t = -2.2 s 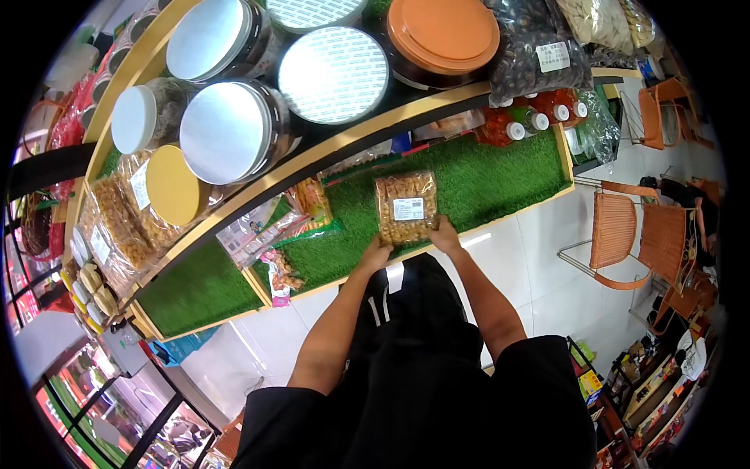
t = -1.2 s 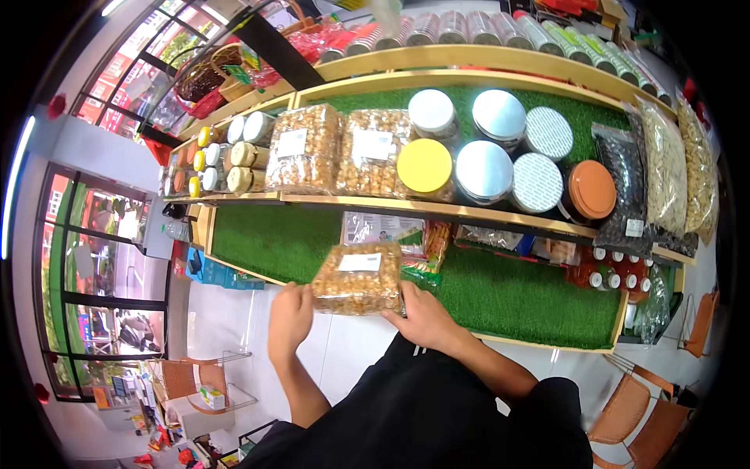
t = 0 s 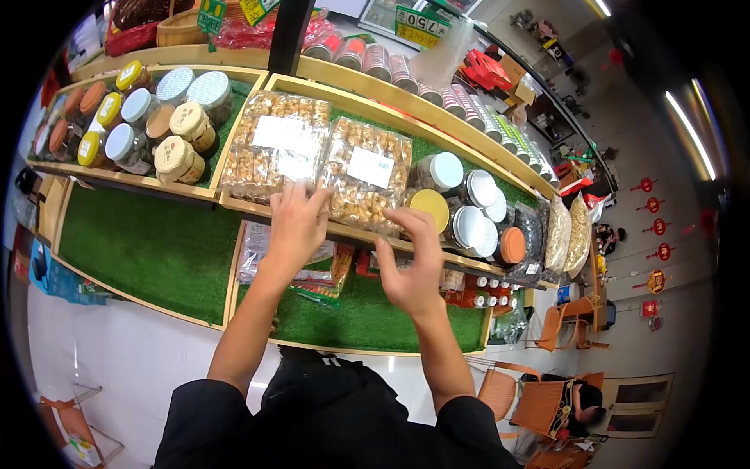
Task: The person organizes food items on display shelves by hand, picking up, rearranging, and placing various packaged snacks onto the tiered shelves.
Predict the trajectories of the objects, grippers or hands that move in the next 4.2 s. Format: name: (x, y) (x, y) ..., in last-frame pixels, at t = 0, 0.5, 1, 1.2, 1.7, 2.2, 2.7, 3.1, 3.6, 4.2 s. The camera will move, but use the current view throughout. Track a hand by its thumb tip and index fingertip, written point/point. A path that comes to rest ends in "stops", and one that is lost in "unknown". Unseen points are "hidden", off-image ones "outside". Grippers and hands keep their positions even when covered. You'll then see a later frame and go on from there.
left hand: (321, 216)/(331, 190) (337, 216)/(347, 165) (344, 212)/(337, 159) (317, 144)/(289, 107) (292, 134)/(267, 110) (288, 137)/(265, 113) stops
right hand: (382, 240)/(391, 211) outside (503, 140)/(531, 104) (408, 111)/(426, 83) (409, 116)/(412, 110) (412, 118)/(411, 117) (413, 125)/(410, 116) (418, 132)/(411, 118) stops

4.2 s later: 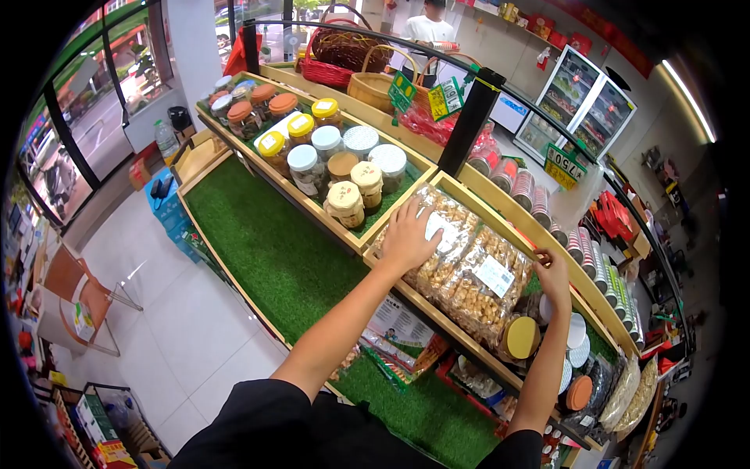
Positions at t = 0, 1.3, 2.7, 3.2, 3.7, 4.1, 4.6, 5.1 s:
clear bag of golden snack bars: (486, 286) (486, 286) (487, 288) (467, 324) (383, 391) (420, 402) (427, 406) (427, 406)
left hand: (440, 230)/(432, 205) (441, 230)/(433, 205) (448, 310)/(466, 283) (419, 347)/(438, 319) (349, 394)/(364, 371) (390, 416)/(403, 399) (362, 354)/(366, 351) (383, 248)/(376, 227)
right hand: (537, 264)/(538, 253) (537, 260)/(538, 251) (528, 259)/(534, 265) (528, 279)/(528, 286) (425, 387)/(425, 384) (444, 403)/(452, 394) (396, 423)/(395, 418) (443, 339)/(446, 323)

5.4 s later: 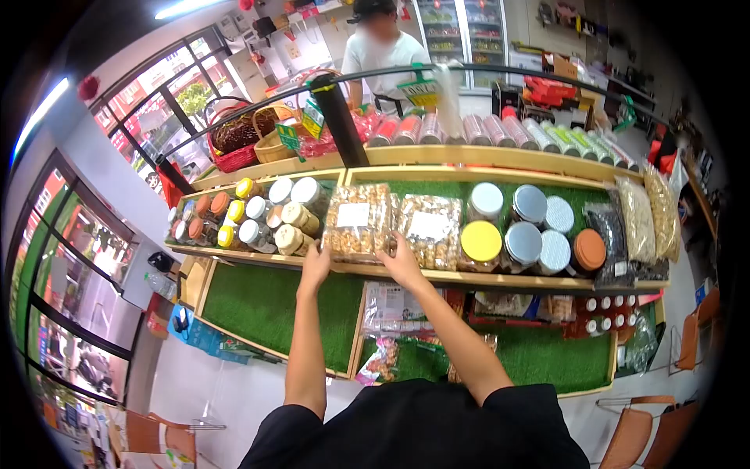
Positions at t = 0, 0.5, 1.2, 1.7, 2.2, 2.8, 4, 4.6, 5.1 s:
clear bag of golden snack bars: (357, 222) (364, 282) (465, 356) (468, 361) (479, 362) (488, 359) (488, 359) hidden hidden
clear bag of golden snack bars: hidden (368, 226) (368, 226) (368, 226) (368, 226) (362, 232) (446, 361) (487, 360) (491, 362)
left hand: (327, 242)/(319, 240) (339, 311)/(339, 300) (456, 364)/(449, 359) (468, 373)/(467, 375) (409, 347)/(409, 350) (344, 262)/(322, 244) (408, 372)/(412, 351) (462, 372)/(454, 369) (479, 348)/(475, 356)
right hand: (376, 251)/(392, 232) (383, 315)/(392, 285) (481, 375)/(492, 360) (490, 373)/(498, 361) (499, 367)/(500, 359) (371, 201)/(374, 184) (459, 364)/(483, 352) (515, 338)/(507, 340) (509, 376)/(503, 378)

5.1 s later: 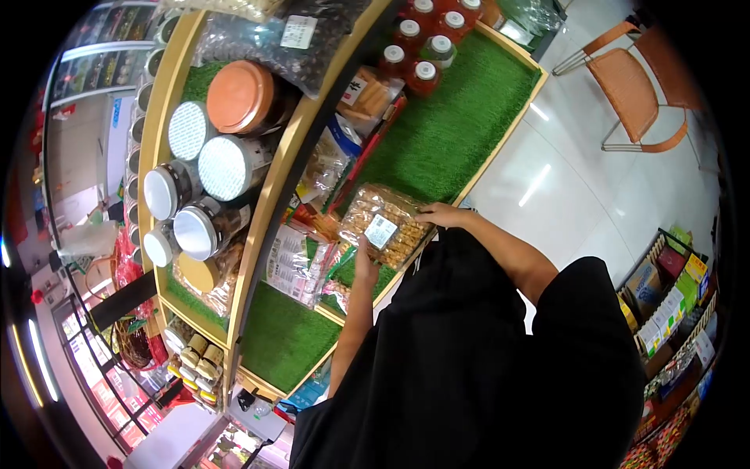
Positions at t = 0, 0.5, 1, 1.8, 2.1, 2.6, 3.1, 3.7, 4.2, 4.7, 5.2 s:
clear bag of golden snack bars: (384, 226) (366, 237) stops
left hand: (359, 234)/(370, 235) (196, 323)/(193, 323) (191, 287)/(180, 289) (190, 290)/(178, 293) (191, 293)/(181, 297) (190, 298)/(187, 300) (188, 301)/(188, 302) (201, 301)/(195, 298) (222, 328)/(221, 322) (222, 327)/(219, 319) (205, 314)/(205, 297)
right hand: (414, 215)/(422, 206) (406, 189)/(421, 174) (436, 193)/(430, 177) (398, 183)/(403, 174) (419, 174)/(427, 169) (433, 156)/(443, 160) (425, 162)/(436, 164) (376, 215)/(378, 212) (216, 334)/(215, 334) (237, 337)/(230, 338) (243, 309)/(223, 301)

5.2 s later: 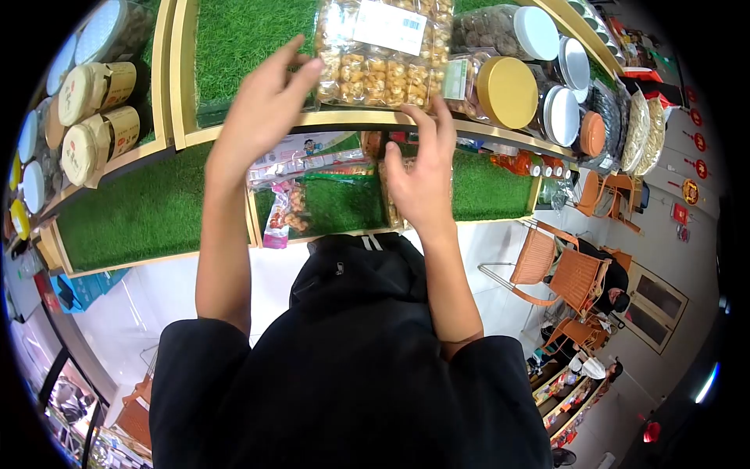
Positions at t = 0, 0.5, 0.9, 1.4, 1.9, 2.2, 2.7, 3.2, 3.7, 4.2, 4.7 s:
clear bag of golden snack bars: (384, 47) (351, 53) (262, 131) (427, 207) (421, 190) (426, 199) (432, 211) (431, 250) (378, 217) (256, 40) (248, 42)
left hand: (317, 60)/(302, 40) (313, 45)/(296, 43) (212, 229)/(218, 167) (413, 235)/(401, 208) (412, 213)/(402, 209) (414, 222)/(404, 216) (424, 248)/(408, 228) (426, 291)/(410, 273) (365, 290)/(322, 266) (240, 148)/(180, 120) (203, 129)/(170, 108)
right hand: (399, 144)/(411, 107) (347, 155)/(354, 119) (406, 238)/(428, 180) (461, 227)/(466, 198) (455, 212)/(444, 197) (460, 223)/(451, 207) (463, 241)/(454, 229) (450, 270)/(438, 266) (438, 276)/(432, 230) (347, 119)/(370, 53) (305, 114)/(321, 62)

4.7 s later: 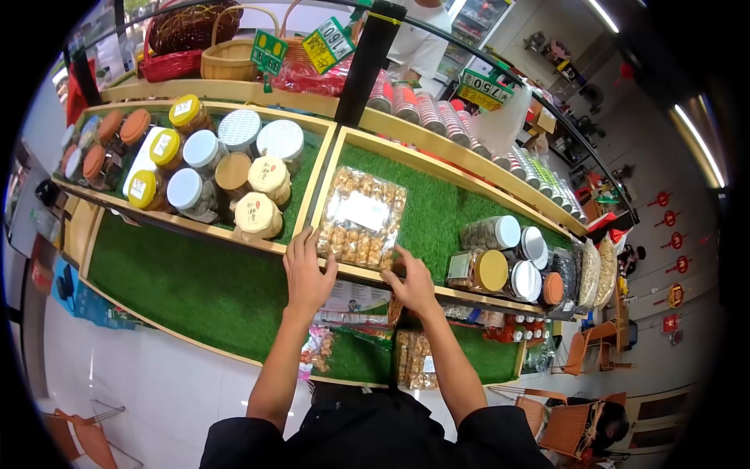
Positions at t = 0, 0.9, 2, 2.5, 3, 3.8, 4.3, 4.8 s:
clear bag of golden snack bars: hidden hidden (428, 355) (428, 355) (428, 355) (421, 355) (410, 357) (419, 375)
clear bag of golden snack bars: (417, 361) (429, 359) (395, 347) (390, 310) (440, 240) stops
left hand: (329, 257)/(314, 233) (355, 358)/(348, 351) (364, 376)/(355, 357) (349, 348)/(343, 304) (405, 258)/(405, 231) (388, 363)/(384, 349) (403, 368)/(390, 365) (404, 384)/(400, 388)
right hand: (384, 272)/(398, 245) (446, 356)/(456, 345) (418, 386)/(434, 348) (390, 374)/(434, 327) (439, 294)/(454, 265) (434, 367)/(443, 356) (429, 380)/(429, 375) (445, 387)/(447, 381)

